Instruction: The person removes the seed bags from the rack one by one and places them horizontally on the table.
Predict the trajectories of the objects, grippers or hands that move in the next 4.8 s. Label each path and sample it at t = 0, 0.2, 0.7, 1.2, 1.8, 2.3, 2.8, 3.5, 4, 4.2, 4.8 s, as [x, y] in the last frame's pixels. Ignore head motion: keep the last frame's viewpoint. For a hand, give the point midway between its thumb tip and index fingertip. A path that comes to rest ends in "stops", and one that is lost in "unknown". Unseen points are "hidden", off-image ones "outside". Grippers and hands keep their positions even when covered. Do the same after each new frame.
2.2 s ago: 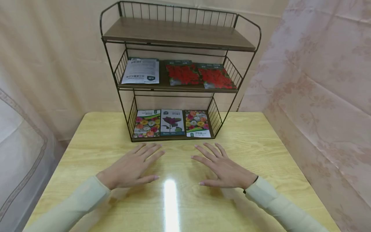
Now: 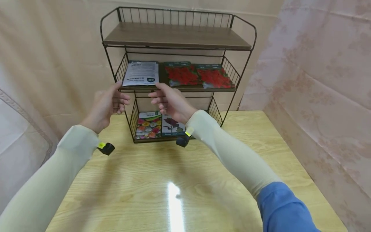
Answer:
white seed packet with printed text: [141, 73] [141, 73] [142, 73] [142, 73] [143, 75] [145, 74] [142, 81] [140, 92] [140, 112] [141, 123] [141, 140]
left hand: [127, 90] [128, 89] [131, 90] [130, 91] [132, 90] [133, 92] [131, 94] [125, 112] [124, 140] [124, 149] [125, 165]
right hand: [154, 90] [153, 88] [153, 88] [153, 90] [152, 88] [151, 88] [150, 98] [154, 113] [162, 138] [160, 148] [158, 164]

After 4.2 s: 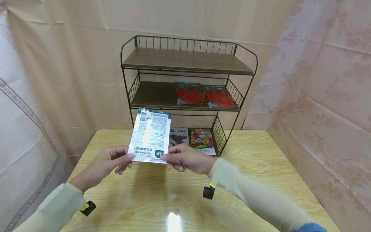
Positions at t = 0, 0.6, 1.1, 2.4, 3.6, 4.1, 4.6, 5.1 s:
white seed packet with printed text: [150, 136] [149, 152] [143, 170] [125, 179] [117, 183] [113, 183] [109, 185] [110, 184]
left hand: [132, 160] [132, 176] [125, 192] [106, 201] [97, 206] [92, 205] [90, 207] [88, 207]
right hand: [167, 161] [164, 177] [156, 194] [133, 203] [126, 204] [121, 204] [118, 208] [118, 208]

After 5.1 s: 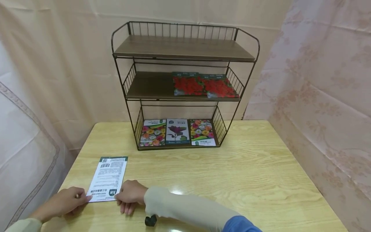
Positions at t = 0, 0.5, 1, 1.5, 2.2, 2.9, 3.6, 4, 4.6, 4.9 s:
left hand: [89, 200] [99, 188] [115, 176] [129, 165] [156, 144] [173, 127] [179, 104] stops
right hand: [118, 201] [122, 192] [130, 179] [144, 161] [165, 139] [183, 123] [203, 99] stops

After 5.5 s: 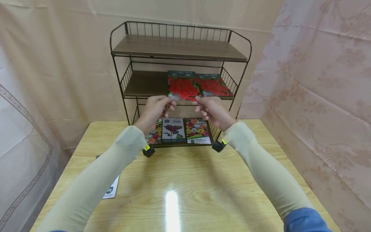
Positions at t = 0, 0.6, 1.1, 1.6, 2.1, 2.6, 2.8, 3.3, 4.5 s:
red flower seed packet: [183, 86] [180, 88] [175, 94] [168, 103] [159, 118] [153, 129] [151, 135] [145, 145] [139, 164]
left hand: [174, 101] [171, 105] [165, 116] [156, 130] [145, 145] [138, 159] [136, 164] [130, 172] [125, 190]
right hand: [195, 101] [194, 103] [190, 112] [184, 127] [175, 144] [168, 156] [166, 161] [159, 171] [152, 186]

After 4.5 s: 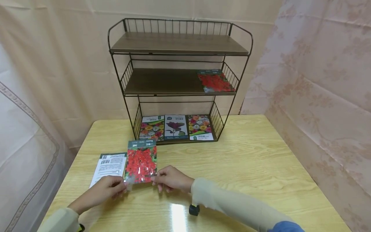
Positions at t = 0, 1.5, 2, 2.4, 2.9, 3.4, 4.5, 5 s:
red flower seed packet: [141, 162] [141, 168] [141, 170] stops
left hand: [128, 187] [126, 193] [128, 185] [140, 159] [154, 149] [168, 137] [200, 115] [210, 105]
right hand: [155, 183] [153, 188] [154, 187] [158, 164] [169, 147] [184, 131] [222, 106] [231, 96]

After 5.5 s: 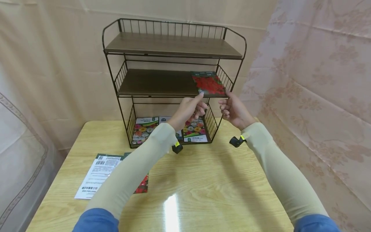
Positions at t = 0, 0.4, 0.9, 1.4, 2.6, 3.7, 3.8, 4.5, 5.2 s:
red flower seed packet: [209, 83] [209, 84] [210, 84] [209, 84] [194, 100] [181, 124] [180, 126] [174, 140] [168, 152]
left hand: [205, 102] [204, 100] [204, 102] [202, 104] [188, 130] [171, 156] [170, 158] [163, 169] [157, 179]
right hand: [223, 96] [223, 97] [224, 100] [223, 102] [212, 121] [201, 149] [199, 151] [191, 163] [183, 174]

